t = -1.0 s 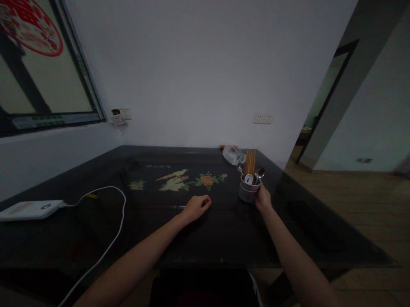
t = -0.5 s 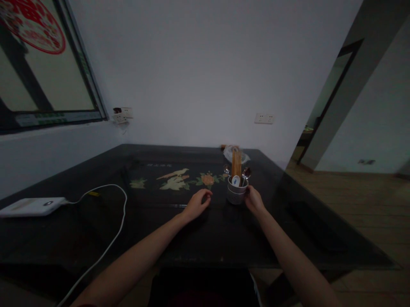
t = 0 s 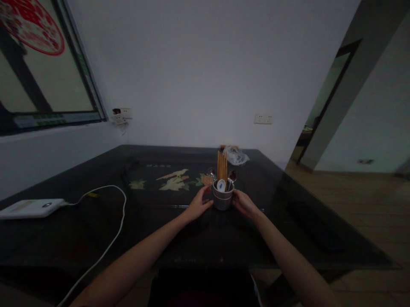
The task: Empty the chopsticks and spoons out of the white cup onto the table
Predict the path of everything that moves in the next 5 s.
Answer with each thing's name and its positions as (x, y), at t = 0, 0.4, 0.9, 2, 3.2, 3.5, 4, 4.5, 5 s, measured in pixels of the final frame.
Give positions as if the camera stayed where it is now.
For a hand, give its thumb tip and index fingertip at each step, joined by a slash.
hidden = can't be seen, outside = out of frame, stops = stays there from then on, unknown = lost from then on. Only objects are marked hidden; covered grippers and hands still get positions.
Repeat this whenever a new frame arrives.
white cup: (222, 197) (217, 200) (216, 199) stops
bunch of chopsticks with white spoon: (220, 182) (215, 183) (214, 183) (210, 184) (212, 185) stops
bunch of chopsticks with metal spoon: (224, 170) (220, 171) (220, 170) (215, 171) (217, 174) stops
left hand: (214, 202)/(211, 187) (210, 197)/(211, 185) (209, 201)/(211, 186) (200, 187)/(203, 183) (214, 186)/(212, 179) (212, 185)/(210, 179) (213, 185)/(210, 180) (214, 187)/(213, 186) (213, 183)/(212, 186)
right hand: (230, 190)/(227, 192) (226, 196)/(220, 191) (222, 211)/(219, 189) (211, 211)/(213, 190) stops

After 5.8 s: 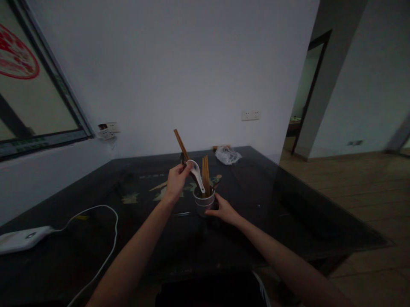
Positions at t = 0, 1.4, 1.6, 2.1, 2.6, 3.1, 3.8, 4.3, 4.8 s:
bunch of chopsticks with white spoon: (192, 167) (157, 200) (156, 201) (156, 202) (148, 199) (150, 203) stops
left hand: (193, 164)/(193, 168) (159, 195)/(159, 199) (158, 196)/(158, 199) (156, 198)/(156, 196) (148, 193)/(148, 193) (151, 197)/(151, 195) (146, 198)/(147, 195) (163, 185)/(167, 182) (216, 193)/(206, 170)

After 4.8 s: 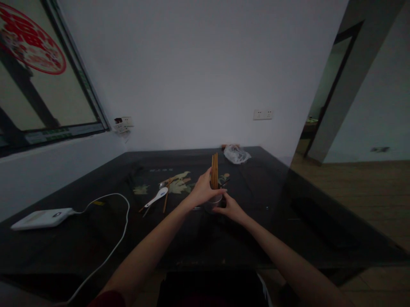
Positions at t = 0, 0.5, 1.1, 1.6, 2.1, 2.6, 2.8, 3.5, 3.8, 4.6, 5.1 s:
bunch of chopsticks with metal spoon: (215, 175) (214, 174) (220, 174) (221, 175) (216, 175) (216, 175) (215, 174) (169, 150) (170, 171) (154, 155) (148, 183)
left hand: (225, 191)/(216, 167) (219, 181)/(216, 178) (220, 187)/(221, 182) (220, 190)/(220, 184) (216, 189)/(216, 185) (217, 189)/(216, 188) (217, 189)/(216, 186) (175, 150)/(175, 149) (168, 165)/(169, 164) (153, 154)/(154, 152) (147, 177)/(149, 175)

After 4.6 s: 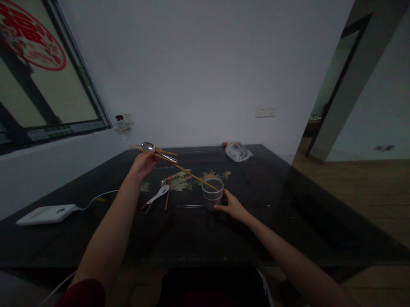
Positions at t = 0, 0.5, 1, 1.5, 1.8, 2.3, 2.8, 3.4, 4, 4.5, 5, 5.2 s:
bunch of chopsticks with metal spoon: (156, 153) (150, 180) (151, 188) (151, 190) (151, 188) (147, 192) (147, 192) (147, 192) (152, 187) (151, 188) (150, 189) (148, 191)
single wooden chopstick: (191, 175) (195, 177) (195, 177) (195, 177) (195, 177) (195, 177) (188, 169) (162, 183) (159, 191) stops
left hand: (155, 151)/(156, 149) (148, 175)/(150, 172) (160, 184)/(156, 184) (159, 183)/(157, 183) (158, 178)/(156, 177) (192, 181)/(194, 179) (189, 168)/(192, 169) (167, 184)/(165, 184) (160, 189)/(155, 190) (158, 189)/(154, 191) (154, 186)/(152, 189) (148, 187)/(147, 188)

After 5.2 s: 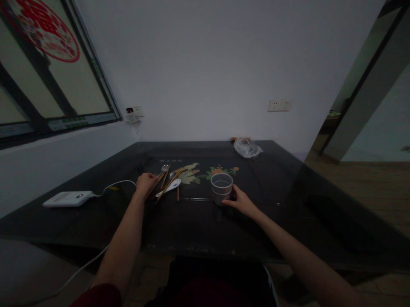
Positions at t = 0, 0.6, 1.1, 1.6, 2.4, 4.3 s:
white cup: (222, 189) (222, 189) (221, 189) (221, 189) (222, 190) (149, 173)
bunch of chopsticks with metal spoon: (158, 182) (162, 181) (166, 180) (168, 181) (163, 186) (163, 186)
left hand: (157, 178)/(156, 180) (164, 176)/(159, 176) (172, 180)/(170, 177) (174, 181)/(171, 174) (224, 204)/(221, 184) (157, 180)/(146, 174)
right hand: (223, 201)/(224, 186) (222, 201)/(224, 186) (222, 201)/(224, 186) (222, 202)/(224, 186) (223, 207)/(224, 185) (225, 196)/(224, 195)

